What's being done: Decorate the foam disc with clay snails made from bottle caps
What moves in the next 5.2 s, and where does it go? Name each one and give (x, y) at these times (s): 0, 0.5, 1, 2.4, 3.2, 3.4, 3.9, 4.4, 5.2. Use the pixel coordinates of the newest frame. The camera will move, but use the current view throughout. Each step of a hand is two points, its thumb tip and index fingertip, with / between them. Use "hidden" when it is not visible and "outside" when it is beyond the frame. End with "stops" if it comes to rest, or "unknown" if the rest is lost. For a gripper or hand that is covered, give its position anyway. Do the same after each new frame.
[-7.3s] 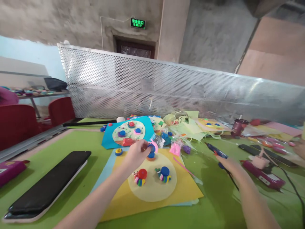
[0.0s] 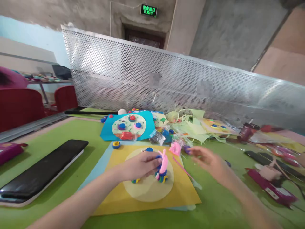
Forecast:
pink clay snail with blue bottle cap shell: (162, 162) (162, 163) (160, 171) (152, 190) (152, 188) (154, 187) (153, 190) (149, 190) (152, 187)
left hand: (163, 161)/(157, 171) (164, 160)/(160, 171) (147, 149)/(143, 157) (140, 147)/(133, 155) (140, 149)/(134, 157) (139, 150)/(133, 157) (139, 150)/(134, 157) (139, 150)/(133, 157) (141, 150)/(136, 155)
right hand: (194, 158)/(192, 153) (164, 170)/(161, 155) (164, 175)/(156, 162) (160, 196)/(149, 186) (158, 207)/(144, 191) (152, 209)/(143, 195) (148, 207)/(143, 187) (148, 198)/(143, 177) (155, 190)/(152, 170)

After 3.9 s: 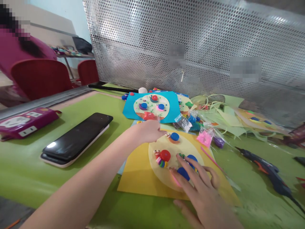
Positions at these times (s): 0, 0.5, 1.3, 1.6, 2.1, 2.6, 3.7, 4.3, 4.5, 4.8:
left hand: (167, 133)/(159, 139) (166, 132)/(158, 138) (169, 133)/(161, 137) (176, 144)/(173, 134) (155, 140)/(154, 133) (156, 138)/(152, 133) (160, 133)/(156, 136) (211, 153)/(211, 136) (223, 161)/(223, 147) (222, 160)/(241, 135)
right hand: (179, 194)/(171, 172) (181, 187)/(174, 163) (187, 179)/(183, 158) (180, 185)/(178, 157) (180, 184)/(176, 152) (186, 179)/(182, 151) (202, 162)/(198, 165) (214, 134)/(210, 149) (218, 143)/(207, 159) (228, 150)/(208, 164)

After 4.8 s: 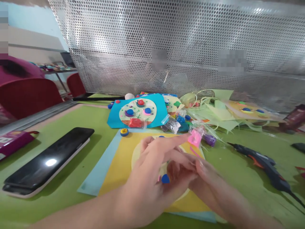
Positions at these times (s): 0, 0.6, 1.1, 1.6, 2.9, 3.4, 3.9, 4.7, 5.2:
left hand: (193, 170)/(200, 144) (188, 169)/(192, 127) (185, 164)/(187, 128) (189, 169)/(188, 131) (191, 170)/(182, 129) (184, 170)/(183, 130) (189, 174)/(177, 128) (187, 174)/(182, 128) (189, 177)/(176, 126)
right hand: (195, 159)/(177, 177) (193, 158)/(179, 180) (192, 154)/(178, 176) (193, 159)/(191, 185) (193, 163)/(176, 169) (190, 168)/(178, 189) (191, 163)/(178, 192) (190, 167)/(175, 191) (193, 162)/(167, 199)

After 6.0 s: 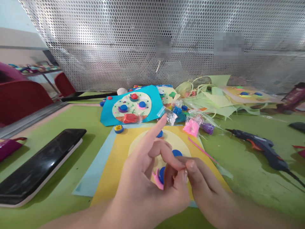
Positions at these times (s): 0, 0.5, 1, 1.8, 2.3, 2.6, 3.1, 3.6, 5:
left hand: (183, 169)/(177, 119) (182, 170)/(168, 120) (185, 167)/(180, 113) (181, 169)/(170, 121) (184, 168)/(169, 126) (185, 165)/(172, 125) (182, 162)/(183, 117) (176, 159)/(188, 112) (180, 163)/(190, 113)
right hand: (184, 159)/(170, 189) (184, 156)/(158, 206) (189, 156)/(174, 189) (179, 161)/(168, 184) (187, 149)/(153, 188) (186, 151)/(161, 197) (188, 152)/(166, 188) (181, 153)/(166, 185) (185, 150)/(175, 200)

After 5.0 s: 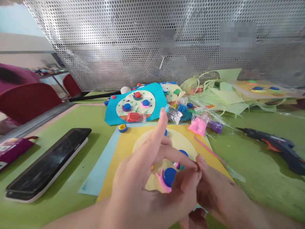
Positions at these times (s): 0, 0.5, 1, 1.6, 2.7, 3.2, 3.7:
left hand: (187, 167)/(199, 112) (180, 165)/(197, 113) (178, 163)/(196, 110) (180, 166)/(178, 115) (184, 169)/(179, 122) (189, 171)/(189, 119) (191, 171)/(195, 119)
right hand: (191, 153)/(181, 206) (188, 155)/(176, 184) (183, 153)/(183, 208) (184, 158)/(191, 216) (185, 159)/(177, 207) (189, 152)/(179, 220) (196, 147)/(174, 215)

